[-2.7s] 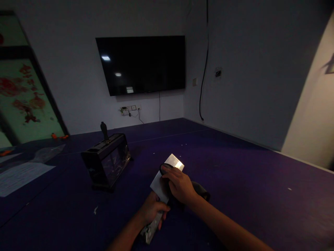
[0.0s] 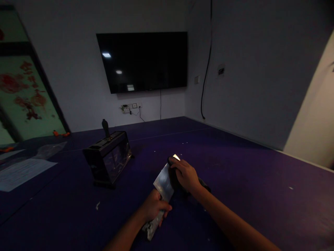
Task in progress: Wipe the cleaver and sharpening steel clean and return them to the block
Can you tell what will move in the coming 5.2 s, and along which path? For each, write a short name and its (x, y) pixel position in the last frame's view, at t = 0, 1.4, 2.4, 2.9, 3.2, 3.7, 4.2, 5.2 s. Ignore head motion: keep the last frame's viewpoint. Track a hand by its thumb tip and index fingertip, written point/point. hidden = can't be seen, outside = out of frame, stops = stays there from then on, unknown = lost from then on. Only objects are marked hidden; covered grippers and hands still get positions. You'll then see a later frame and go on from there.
steel cleaver: (164, 189) (163, 187) (164, 187) (162, 184) (159, 183) (157, 180) (155, 179) (153, 175)
dark wiping cloth: (189, 188) (192, 186) (190, 187) (190, 189) (189, 188) (194, 186) (195, 185) (192, 187)
left hand: (172, 209)/(174, 200) (170, 208)/(171, 192) (171, 208)/(171, 192) (170, 204)/(170, 199) (168, 200)/(167, 201) (166, 197)/(166, 197) (165, 194)/(163, 194) (163, 193)/(163, 202)
right hand: (178, 170)/(170, 169) (176, 173)/(168, 171) (181, 167)/(174, 163) (182, 167)/(175, 159) (180, 168)/(173, 162) (176, 173)/(169, 170) (173, 178)/(166, 177) (168, 192)/(155, 184)

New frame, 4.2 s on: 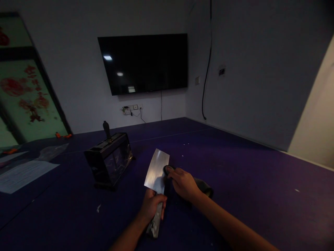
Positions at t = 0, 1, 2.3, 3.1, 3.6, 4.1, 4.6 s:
steel cleaver: (156, 181) (154, 177) (155, 175) (157, 175) (157, 175) (155, 179) (160, 175)
dark wiping cloth: (197, 188) (194, 190) (194, 190) (193, 191) (192, 191) (194, 191) (190, 193)
left hand: (166, 197)/(165, 197) (164, 196)/(164, 204) (168, 197)/(164, 202) (167, 199)/(165, 196) (168, 198)/(166, 194) (168, 199)/(166, 201) (167, 203)/(167, 190)
right hand: (175, 180)/(167, 179) (170, 194)/(156, 186) (170, 194)/(159, 190) (167, 198)/(154, 192) (168, 198)/(155, 194) (171, 190)/(160, 183) (164, 198)/(150, 193)

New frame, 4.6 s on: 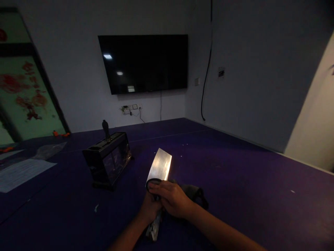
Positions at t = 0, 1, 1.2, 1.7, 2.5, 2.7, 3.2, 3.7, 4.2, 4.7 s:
steel cleaver: (158, 175) (155, 182) (154, 182) (162, 170) (158, 186) (156, 186) (159, 189) (155, 186) stops
dark wiping cloth: (188, 193) (192, 189) (192, 189) (191, 191) (192, 189) (192, 188) (195, 189) stops
left hand: (165, 203)/(166, 190) (165, 202)/(164, 194) (165, 203)/(164, 196) (168, 206)/(167, 198) (169, 206)/(167, 192) (168, 207)/(168, 199) (169, 211)/(170, 196) (169, 208)/(170, 191) (170, 210)/(172, 190) (169, 210)/(170, 196)
right hand: (163, 198)/(148, 193) (171, 181)/(161, 171) (170, 184)/(158, 174) (166, 190)/(153, 183) (173, 179)/(162, 169) (171, 182)/(158, 173) (174, 176)/(162, 165) (170, 185)/(157, 177) (173, 176)/(163, 168) (171, 183)/(159, 176)

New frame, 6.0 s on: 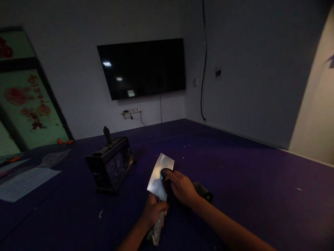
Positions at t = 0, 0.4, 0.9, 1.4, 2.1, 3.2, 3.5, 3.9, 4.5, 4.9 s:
steel cleaver: (158, 187) (162, 189) (161, 188) (160, 188) (162, 189) (160, 189) (164, 191) stops
left hand: (169, 206)/(166, 198) (170, 210)/(169, 198) (170, 211)/(169, 196) (169, 209)/(168, 197) (170, 211)/(169, 198) (171, 211)/(171, 198) stops
right hand: (175, 181)/(165, 177) (179, 175)/(170, 169) (178, 177)/(170, 174) (176, 179)/(169, 176) (178, 177)/(170, 172) (175, 183)/(167, 183) (178, 175)/(170, 174) (181, 173)/(174, 163) (183, 172)/(177, 164) (179, 175)/(171, 171)

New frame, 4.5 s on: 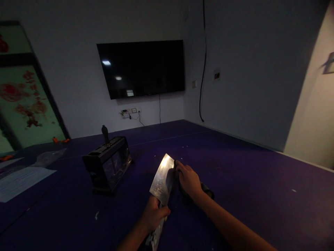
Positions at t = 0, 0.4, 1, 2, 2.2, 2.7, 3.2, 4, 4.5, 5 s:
steel cleaver: (161, 190) (162, 190) (165, 193) (156, 185) (156, 185) (158, 186) (158, 187) (155, 178) (162, 181) (163, 180)
dark wiping cloth: (197, 190) (198, 190) (198, 191) (199, 190) (200, 190) (200, 190) (201, 190) (200, 190) (190, 199) (188, 200)
left hand: (169, 212)/(169, 202) (169, 214)/(170, 201) (172, 218)/(174, 203) (163, 203)/(164, 210) (162, 202)/(165, 208) (165, 203)/(169, 209) (171, 200)/(170, 201) (159, 191)/(144, 176) (165, 193)/(146, 175) (166, 191)/(163, 184)
right hand: (182, 173)/(176, 165) (178, 176)/(170, 171) (181, 171)/(173, 165) (180, 174)/(173, 168) (179, 174)/(173, 171) (178, 175)/(171, 172) (178, 176)/(172, 173) (176, 174)/(171, 174) (169, 177)/(167, 181) (170, 177)/(168, 181)

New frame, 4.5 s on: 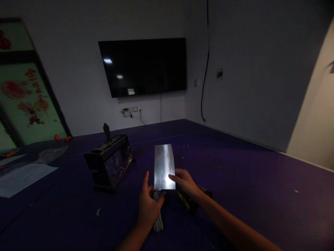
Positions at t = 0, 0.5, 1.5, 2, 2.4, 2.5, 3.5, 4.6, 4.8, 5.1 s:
steel cleaver: (163, 179) (164, 179) (160, 180) (154, 178) (154, 178) (154, 178) (153, 178) (156, 178) stops
dark wiping cloth: (191, 197) (189, 199) (188, 199) (198, 191) stops
left hand: (166, 191)/(147, 173) (167, 189)/(164, 182) (164, 188)/(163, 195) (157, 183)/(157, 199) (145, 180)/(157, 199) (146, 180)/(157, 199) (146, 179)/(155, 198) (148, 180)/(157, 200) stops
right hand: (170, 176)/(168, 179) (171, 175)/(169, 179) (169, 175)/(168, 181) (173, 176)/(168, 167) (173, 181)/(160, 176) (173, 182)/(161, 177) (172, 187)/(162, 184) (174, 183)/(165, 180) (174, 181)/(164, 176) (174, 181)/(164, 176)

